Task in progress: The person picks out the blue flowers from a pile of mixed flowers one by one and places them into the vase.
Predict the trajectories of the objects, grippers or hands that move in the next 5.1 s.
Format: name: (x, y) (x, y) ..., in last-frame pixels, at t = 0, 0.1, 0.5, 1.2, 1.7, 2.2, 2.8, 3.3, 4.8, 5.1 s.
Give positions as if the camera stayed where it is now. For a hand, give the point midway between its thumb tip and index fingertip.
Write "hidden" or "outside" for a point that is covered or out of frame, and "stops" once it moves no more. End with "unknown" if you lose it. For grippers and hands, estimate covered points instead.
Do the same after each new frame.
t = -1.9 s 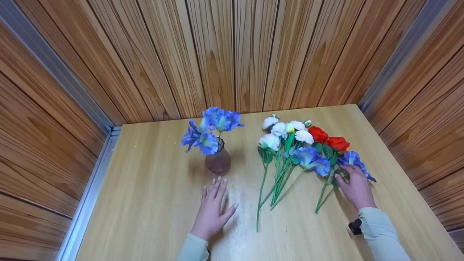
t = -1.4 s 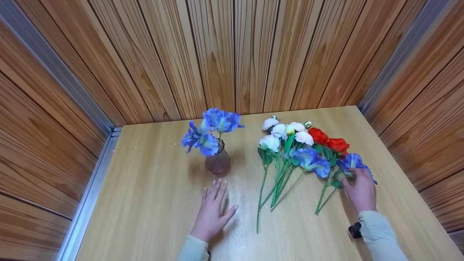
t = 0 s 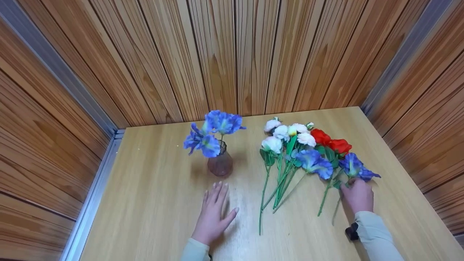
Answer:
blue artificial iris: (355, 169) (355, 169) (352, 167) (355, 164) (356, 155) (345, 146) (338, 145) (332, 147) (310, 148) (301, 150)
right hand: (348, 185) (349, 184) (351, 184) (356, 182) (356, 173) (347, 166) (341, 163) (331, 164) (308, 167) (303, 168)

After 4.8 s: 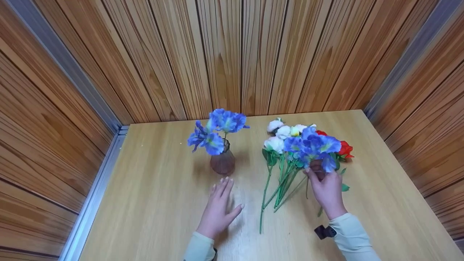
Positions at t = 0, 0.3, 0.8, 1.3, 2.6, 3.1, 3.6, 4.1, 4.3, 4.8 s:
blue artificial iris: (312, 149) (304, 150) (294, 154) (285, 160) (272, 166) (270, 167) (268, 168) (266, 168) (265, 168) (260, 159)
left hand: (241, 193) (245, 192) (255, 194) (266, 194) (273, 196) (270, 197) (269, 198) (270, 196) (270, 196) (264, 189)
right hand: (310, 167) (305, 168) (295, 171) (283, 176) (273, 183) (271, 185) (268, 183) (268, 184) (268, 183) (270, 180)

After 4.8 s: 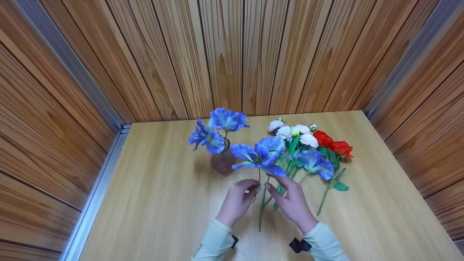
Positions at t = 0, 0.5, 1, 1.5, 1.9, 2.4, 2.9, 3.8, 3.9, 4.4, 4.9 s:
blue artificial iris: (260, 158) (252, 147) (241, 127) (229, 116) (217, 106) (211, 105) (209, 108) (203, 125) (203, 126) (206, 130) (208, 134)
left hand: (264, 188) (256, 176) (248, 157) (238, 143) (229, 134) (226, 129) (225, 132) (221, 137) (221, 137) (217, 141) (217, 143)
right hand: (270, 178) (278, 183) (282, 188) (288, 191) (289, 193) (290, 195) (291, 194) (291, 197) stops

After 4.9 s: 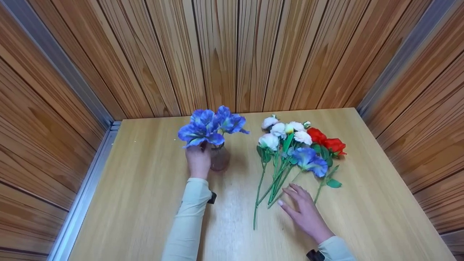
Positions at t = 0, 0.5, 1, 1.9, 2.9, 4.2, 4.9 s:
blue artificial iris: (202, 132) (200, 136) (203, 146) stops
left hand: (211, 141) (211, 145) (214, 151) (232, 177) (239, 186) (237, 189) (236, 190)
right hand: (285, 196) (286, 193) (288, 192) (292, 186) (303, 172) (303, 175) (309, 173)

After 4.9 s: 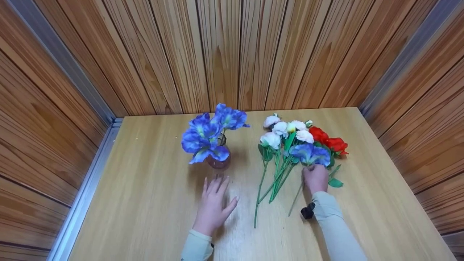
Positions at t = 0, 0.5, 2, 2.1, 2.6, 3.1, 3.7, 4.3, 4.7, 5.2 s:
blue artificial iris: (310, 156) (315, 153) (324, 142) (324, 141) (320, 140) (317, 139) (308, 140) (297, 144) (289, 148) (279, 151)
left hand: (238, 188) (237, 188) (237, 188) (238, 188) (238, 189) (241, 189) (251, 187) (260, 185) (265, 185) (269, 185)
right hand: (311, 173) (312, 166) (318, 156) (318, 155) (316, 155) (312, 153) (303, 153) (294, 159) (287, 162) (278, 165)

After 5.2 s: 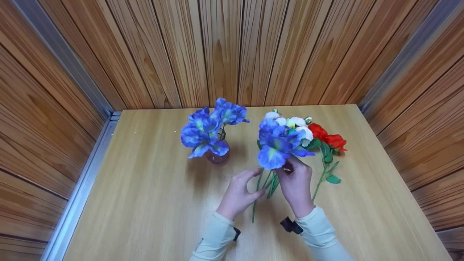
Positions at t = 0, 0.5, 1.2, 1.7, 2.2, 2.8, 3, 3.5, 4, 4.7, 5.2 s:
blue artificial iris: (279, 146) (272, 149) (269, 152) (269, 152) (262, 144) (252, 125) (249, 119) (238, 103) (225, 99) (221, 107) (222, 116)
left hand: (268, 181) (268, 181) (268, 181) (268, 179) (261, 172) (254, 154) (252, 146) (239, 133) (227, 122) (225, 127) (223, 133)
right hand: (277, 161) (271, 163) (271, 166) (270, 167) (281, 165) (293, 170) (295, 172) (294, 178) (295, 180) stops

